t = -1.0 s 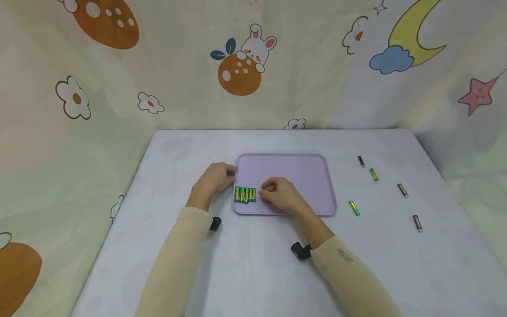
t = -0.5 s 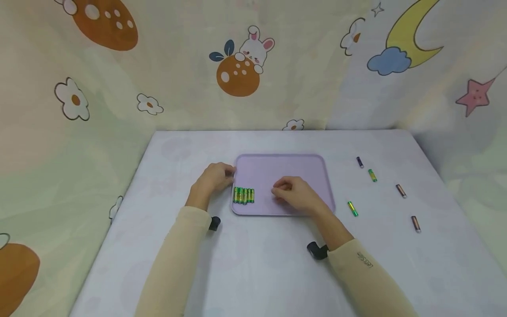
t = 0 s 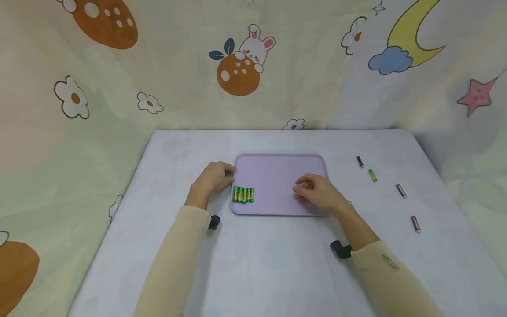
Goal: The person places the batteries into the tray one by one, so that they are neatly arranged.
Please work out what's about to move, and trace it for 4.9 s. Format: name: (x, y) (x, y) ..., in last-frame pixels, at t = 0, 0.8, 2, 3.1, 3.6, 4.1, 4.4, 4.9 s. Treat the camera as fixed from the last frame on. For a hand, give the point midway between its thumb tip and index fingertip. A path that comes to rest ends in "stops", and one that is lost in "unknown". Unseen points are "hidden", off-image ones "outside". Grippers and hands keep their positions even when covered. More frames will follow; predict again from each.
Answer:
green and yellow battery: (372, 175) (372, 175) (372, 175) (367, 178) (345, 179) (320, 182) (306, 183) (283, 189)
right hand: (297, 188) (338, 175) (380, 165) (372, 175) (347, 174) (322, 179) (308, 181) (285, 186)

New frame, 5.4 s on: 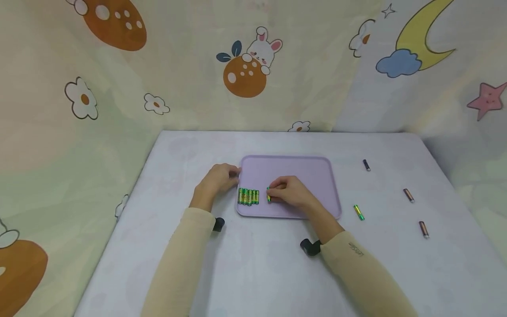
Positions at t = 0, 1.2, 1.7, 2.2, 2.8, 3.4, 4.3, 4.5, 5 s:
green and yellow battery: (359, 212) (359, 212) (359, 212) (359, 212) (359, 212) (366, 212) (375, 211) (374, 211) (371, 210)
right hand: (271, 192) (285, 199) (297, 201) (315, 198) (342, 197) (352, 208) (378, 208) stops

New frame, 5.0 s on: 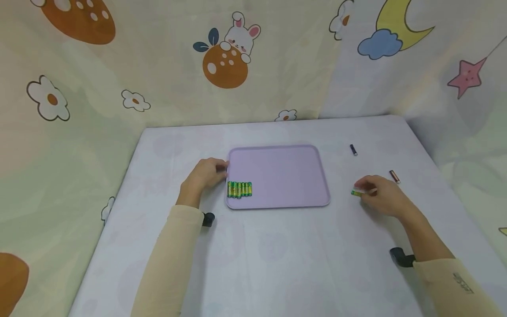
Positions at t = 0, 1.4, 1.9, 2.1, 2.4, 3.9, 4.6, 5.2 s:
green and yellow battery: (359, 194) (338, 187) (306, 178) (297, 179) (281, 182) (254, 188) stops
right hand: (363, 192) (339, 177) (307, 170) (298, 171) (283, 175) (278, 184) (323, 179) (348, 178)

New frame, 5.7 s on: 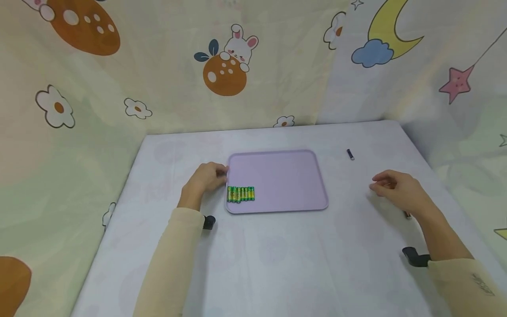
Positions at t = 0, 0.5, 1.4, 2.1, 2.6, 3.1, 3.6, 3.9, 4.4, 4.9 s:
dark purple and orange battery: (406, 213) (406, 213) (406, 210) (370, 188) (334, 180) (295, 182) (271, 191) (262, 193) (256, 194) (256, 194)
right hand: (375, 184) (397, 191) (411, 209) (371, 186) (336, 178) (296, 180) (272, 188) (266, 188) (274, 190) (300, 188)

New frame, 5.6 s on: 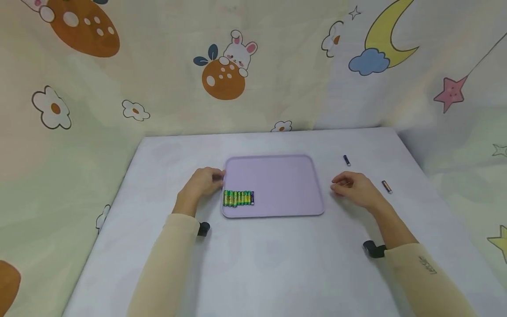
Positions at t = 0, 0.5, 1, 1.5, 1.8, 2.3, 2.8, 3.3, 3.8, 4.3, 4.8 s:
dark purple and orange battery: (387, 187) (387, 187) (387, 187) (385, 185) (380, 187) (363, 185) (338, 182) (310, 181) (285, 187) (267, 195) (256, 197)
right hand: (336, 186) (357, 181) (387, 175) (388, 181) (385, 185) (366, 181) (340, 178) (312, 177) (287, 183) (269, 190) (270, 190)

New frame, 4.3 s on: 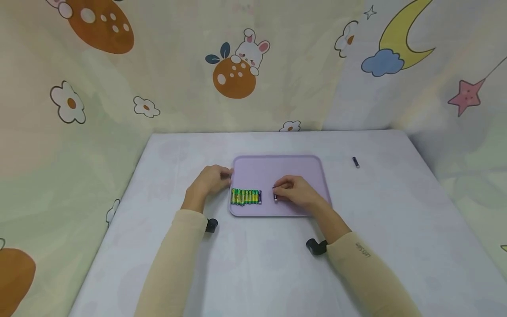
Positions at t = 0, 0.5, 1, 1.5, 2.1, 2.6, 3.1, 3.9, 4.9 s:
dark purple and orange battery: (275, 195) (264, 196) stops
small dark purple battery: (356, 162) (356, 162) (356, 162) (356, 162) (356, 162) (356, 162) (356, 162) (352, 161) (322, 167)
right hand: (277, 190) (278, 189) (293, 183) (318, 175) (336, 171) (351, 162) (364, 157) (358, 161) (326, 164)

